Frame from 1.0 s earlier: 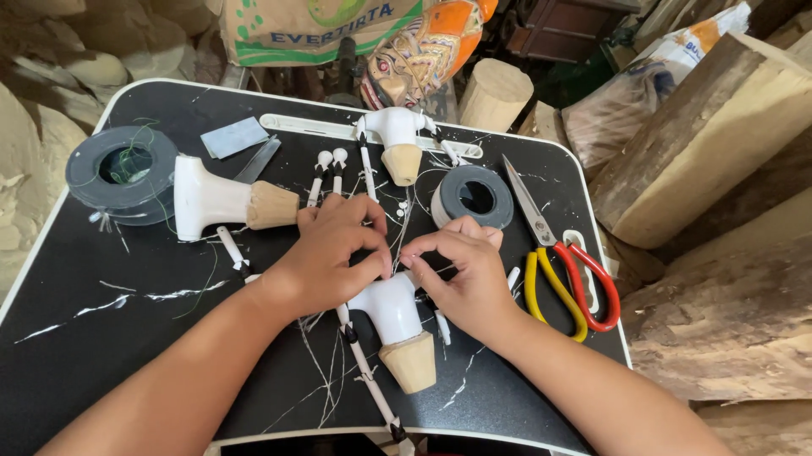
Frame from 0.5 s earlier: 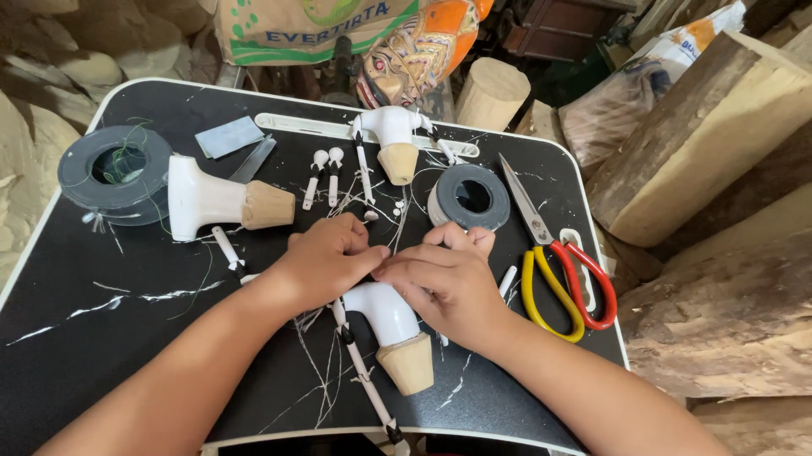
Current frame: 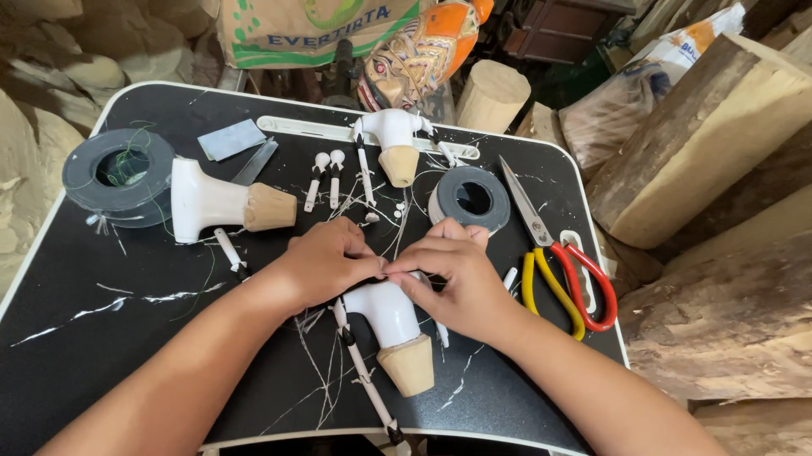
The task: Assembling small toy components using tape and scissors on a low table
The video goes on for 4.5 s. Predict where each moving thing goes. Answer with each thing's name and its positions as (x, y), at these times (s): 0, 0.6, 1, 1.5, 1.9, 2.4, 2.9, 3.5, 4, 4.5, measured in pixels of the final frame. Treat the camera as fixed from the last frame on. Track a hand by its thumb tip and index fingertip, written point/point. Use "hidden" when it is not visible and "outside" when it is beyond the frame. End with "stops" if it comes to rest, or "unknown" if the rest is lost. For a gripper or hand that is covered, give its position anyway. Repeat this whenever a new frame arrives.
right hand: (390, 275)/(387, 274) (405, 263)/(397, 269) (401, 284)/(372, 292) (411, 276)/(399, 286) (401, 276)/(398, 279) (402, 272)/(392, 267) (399, 267)/(399, 270) (401, 266)/(398, 268) (392, 276)/(389, 269) (401, 272)/(397, 255)

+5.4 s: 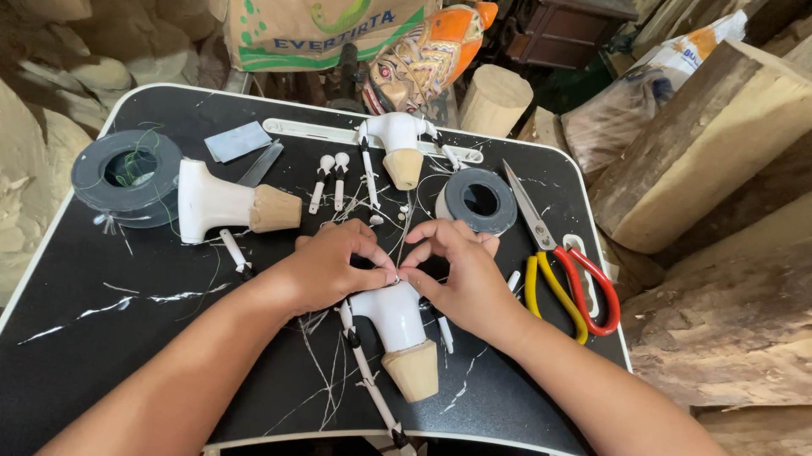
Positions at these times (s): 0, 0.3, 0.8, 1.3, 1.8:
left hand: (393, 277)/(390, 274) (392, 275)/(390, 273) (394, 270)/(390, 269) (398, 270)/(396, 265) (396, 260)/(397, 261)
right hand: (405, 277)/(408, 243) (405, 276)/(406, 238) (407, 277)/(410, 237) (407, 259)/(412, 236) (441, 286)/(431, 269)

